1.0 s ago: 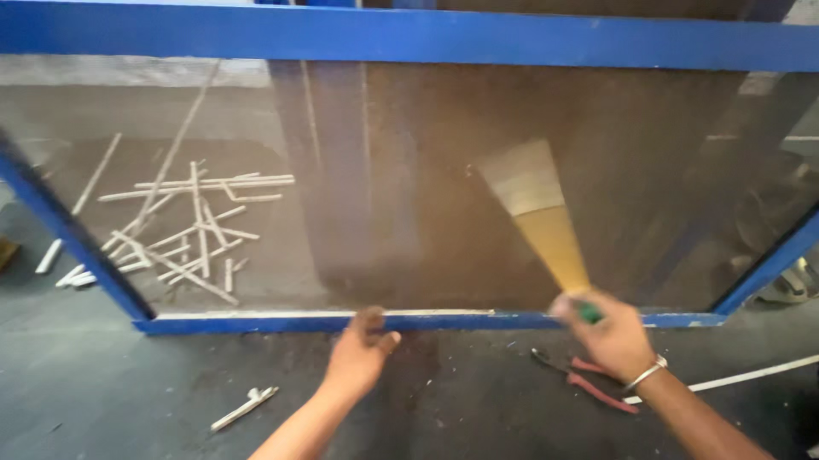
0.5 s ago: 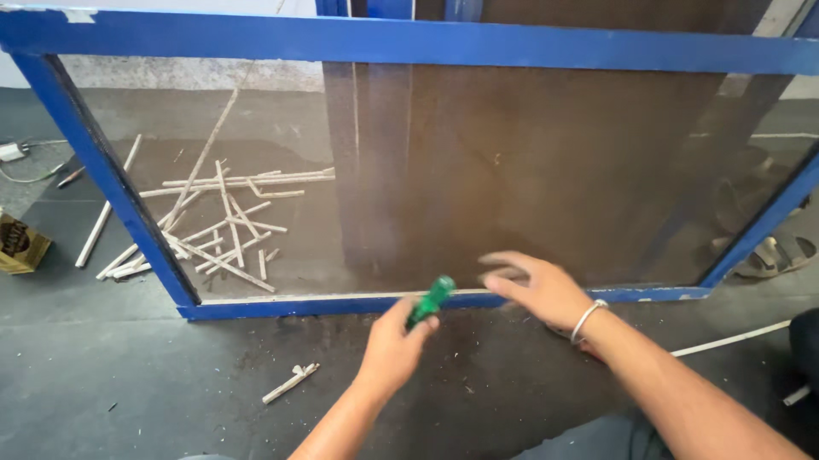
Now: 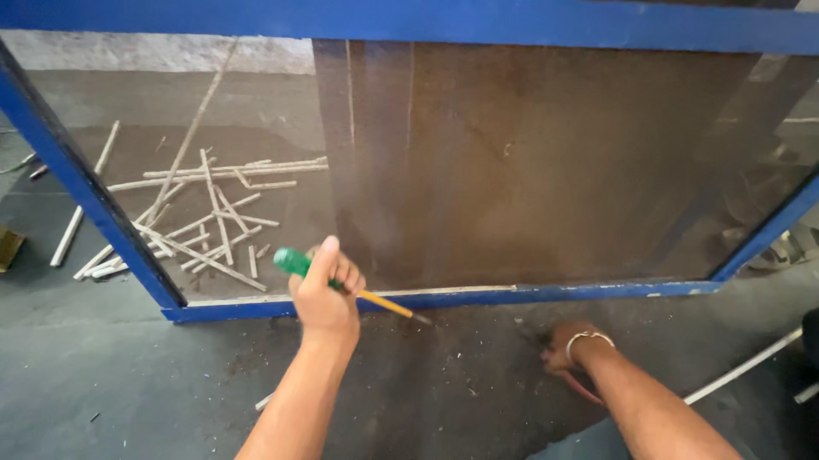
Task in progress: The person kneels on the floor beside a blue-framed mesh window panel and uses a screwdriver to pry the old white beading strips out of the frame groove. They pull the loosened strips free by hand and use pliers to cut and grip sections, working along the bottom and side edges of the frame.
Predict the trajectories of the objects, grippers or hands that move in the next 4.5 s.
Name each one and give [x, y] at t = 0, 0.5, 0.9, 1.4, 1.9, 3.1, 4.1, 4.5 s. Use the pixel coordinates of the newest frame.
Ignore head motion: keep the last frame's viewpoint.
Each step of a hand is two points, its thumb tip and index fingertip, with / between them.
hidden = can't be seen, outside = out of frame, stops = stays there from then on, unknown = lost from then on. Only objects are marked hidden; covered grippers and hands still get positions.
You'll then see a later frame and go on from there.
green-handled screwdriver with yellow shaft: [358, 293] [425, 240] [475, 230] [492, 207] [484, 198] [463, 370] [520, 343] [517, 320]
red-handled pliers: [572, 376] [534, 318] [556, 276] [658, 136] [553, 200] [566, 346] stops
left hand: [331, 241]/[327, 271] [440, 199]/[424, 227] [512, 216]/[496, 225] [511, 222]/[495, 232] [504, 212]/[490, 219] [409, 310]/[408, 281] [373, 318]/[351, 296] [374, 329]/[352, 296]
right hand: [544, 362]/[555, 353] [536, 298]/[524, 311] [550, 298]/[554, 273] [614, 173]/[602, 150] [559, 238]/[554, 224] [468, 410]/[453, 406] [568, 360]/[552, 357] [556, 332]/[549, 322]

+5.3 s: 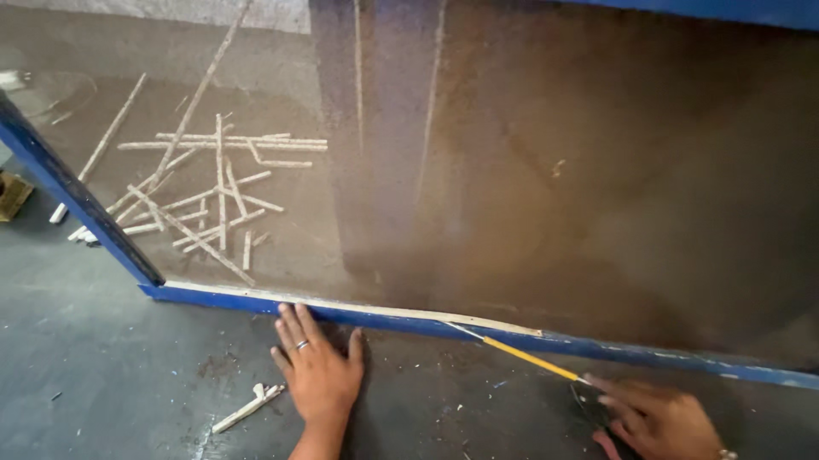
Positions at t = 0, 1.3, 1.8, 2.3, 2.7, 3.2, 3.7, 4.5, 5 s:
green-handled screwdriver with yellow shaft: [550, 367] [500, 319] [511, 336] [467, 322] [476, 331] [424, 316] [420, 315] [406, 315] [398, 329]
left hand: [357, 334]/[293, 310] [358, 331]/[297, 304] [363, 331]/[302, 303] [362, 329]/[301, 299] [368, 332]/[303, 298] [367, 332]/[304, 297] [371, 334]/[308, 297] [370, 330]/[320, 305] [412, 345]/[395, 305]
right hand: [609, 400]/[600, 380] [568, 342]/[553, 325] [567, 362]/[540, 337] [530, 351]/[526, 329] [516, 354]/[506, 332] [478, 346]/[476, 327] [451, 335]/[446, 314] [440, 339]/[440, 313] [444, 359]/[434, 329]

